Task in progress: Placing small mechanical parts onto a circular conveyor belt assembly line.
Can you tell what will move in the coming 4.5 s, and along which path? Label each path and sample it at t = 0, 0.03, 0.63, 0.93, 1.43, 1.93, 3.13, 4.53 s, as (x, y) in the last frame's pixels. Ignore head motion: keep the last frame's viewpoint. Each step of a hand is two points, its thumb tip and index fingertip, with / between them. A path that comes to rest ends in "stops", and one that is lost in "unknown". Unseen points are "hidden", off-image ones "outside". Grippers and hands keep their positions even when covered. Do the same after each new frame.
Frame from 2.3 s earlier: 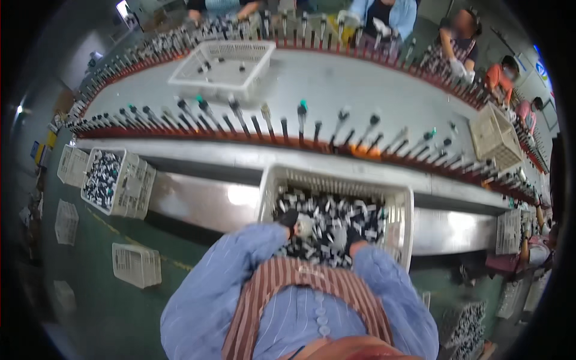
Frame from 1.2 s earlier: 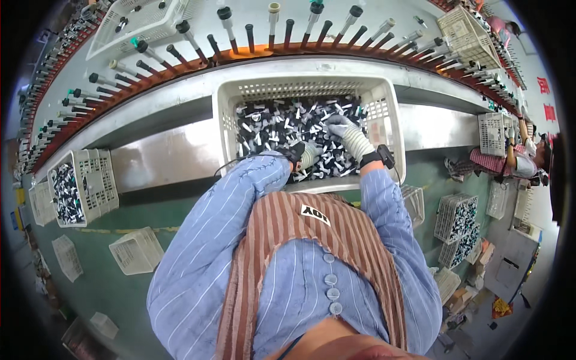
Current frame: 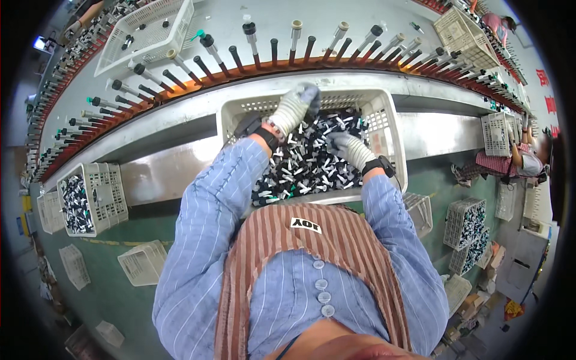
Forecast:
black pump head: (312, 102) (313, 90) (289, 23) (261, 29) (215, 39) (182, 51) (182, 51) hidden
black pump head: hidden hidden (336, 140) (368, 75) (326, 26) hidden hidden hidden
left hand: (318, 92)/(319, 98) (318, 80)/(320, 87) (295, 19)/(295, 29) (273, 24)/(273, 37) (235, 34)/(233, 37) (243, 86)/(235, 93) stops
right hand: (337, 140)/(332, 135) (336, 144)/(331, 137) (332, 136)/(331, 137) (377, 69)/(365, 73) (328, 15)/(329, 29) (320, 116)/(323, 112) (315, 18)/(320, 18) (395, 42)/(383, 45)

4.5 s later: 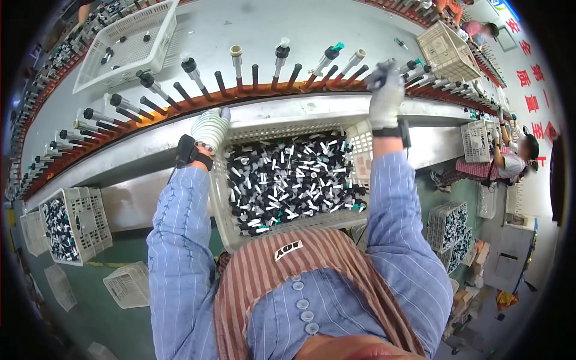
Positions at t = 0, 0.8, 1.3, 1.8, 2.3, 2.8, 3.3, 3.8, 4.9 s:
black pump head: (373, 81) (293, 56) (252, 49) (252, 49) (252, 49) (252, 49) (252, 49) hidden hidden
black pump head: hidden hidden hidden (382, 55) (335, 49) (290, 48) (290, 48) (191, 64) hidden
black pump head: hidden hidden hidden hidden hidden hidden hidden (389, 70) (303, 90)
left hand: (226, 109)/(219, 113) (225, 107)/(218, 112) (224, 108)/(218, 113) (225, 111)/(219, 114) (229, 104)/(222, 108) (226, 107)/(220, 112) (248, 78)/(233, 61) (203, 58)/(205, 67) (138, 130)/(181, 82)
right hand: (387, 68)/(373, 70) (308, 80)/(306, 75) (291, 169)/(291, 166) (392, 51)/(375, 47) (325, 38)/(324, 39) (286, 167)/(275, 158) (291, 175)/(292, 173) (398, 69)/(380, 68) (351, 141)/(357, 125)

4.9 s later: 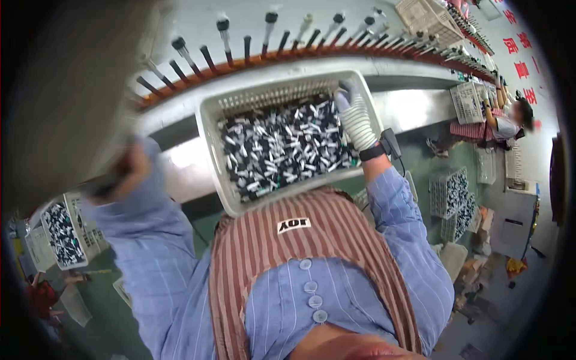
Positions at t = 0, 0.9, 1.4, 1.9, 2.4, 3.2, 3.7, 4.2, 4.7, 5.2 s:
black pump head: hidden hidden hidden (296, 74) (250, 29) (193, 44) (193, 44) (193, 44) (193, 44) hidden
black pump head: hidden hidden hidden hidden hidden hidden outside (279, 10) (197, 24) (197, 24)
left hand: (132, 67)/(168, 29) (66, 111)/(76, 60) (151, 66)/(150, 43) (212, 93)/(204, 91) (216, 86)/(209, 99) (211, 88)/(205, 95) (210, 91)/(203, 96) (213, 84)/(207, 91) (209, 87)/(204, 96) (205, 92)/(201, 97)
right hand: (335, 93)/(339, 79) (304, 100)/(297, 97) (287, 135)/(286, 133) (300, 65)/(294, 72) (246, 17)/(253, 27) (276, 133)/(274, 127) (347, 3)/(330, 8) (271, 15)/(271, 22) (268, 138)/(266, 128) (343, 22)/(330, 27)

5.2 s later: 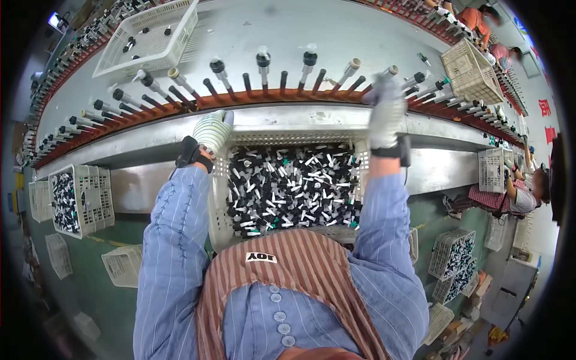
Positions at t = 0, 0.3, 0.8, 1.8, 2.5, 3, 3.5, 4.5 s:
black pump head: (373, 93) (376, 63) (340, 57) (340, 57) (340, 57) (340, 57) (340, 57) hidden
black pump head: hidden hidden hidden (407, 65) (342, 57) (342, 57) (342, 57) hidden
black pump head: hidden hidden hidden hidden hidden hidden (387, 88) (337, 51)
right hand: (388, 79)/(374, 81) (384, 52)/(375, 65) (333, 87)/(346, 75) (422, 59)/(404, 60) (309, 127)/(314, 120) (288, 185)/(286, 182) (397, 92)/(385, 91) (292, 184)/(295, 180)

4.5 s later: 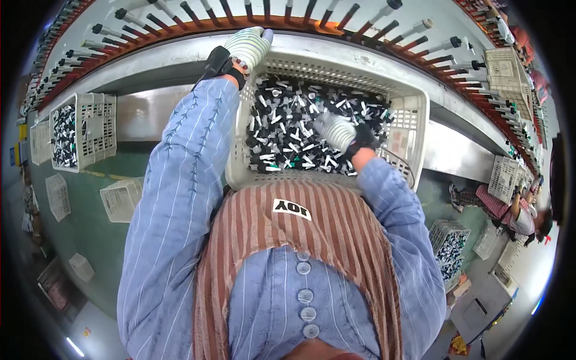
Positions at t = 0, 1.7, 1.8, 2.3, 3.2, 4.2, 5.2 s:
black pump head: hidden (410, 14) (397, 8) (397, 8) (397, 8) hidden hidden
black pump head: hidden hidden hidden hidden (510, 66) outside outside
left hand: (272, 31)/(263, 32) (270, 32)/(261, 37) (266, 32)/(257, 35) (264, 37)/(257, 39) (266, 35)/(258, 36) (270, 32)/(261, 36) (347, 125)/(344, 114)
right hand: (318, 125)/(321, 122) (415, 6)/(405, 18) (387, 4)/(394, 4) (285, 118)/(290, 117) (463, 50)/(459, 48) (320, 104)/(317, 100) (341, 130)/(342, 105)

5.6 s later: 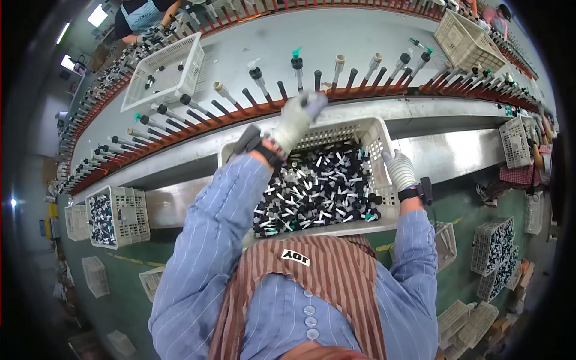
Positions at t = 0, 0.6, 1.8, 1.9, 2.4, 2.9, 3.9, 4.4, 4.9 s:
black pump head: (314, 102) (296, 66) (214, 93) (214, 93) hidden hidden hidden hidden hidden
black pump head: hidden hidden (338, 111) (338, 58) (308, 59) (263, 65) (263, 65) hidden hidden
black pump head: hidden hidden hidden hidden hidden hidden (336, 39) (314, 59) (277, 66)
left hand: (322, 102)/(315, 101) (294, 59)/(296, 72) (344, 110)/(346, 119) (340, 53)/(347, 61) (320, 56)/(315, 66) (329, 190)/(334, 180) (337, 36)/(342, 42) (323, 46)/(325, 61) (357, 200)/(361, 196)

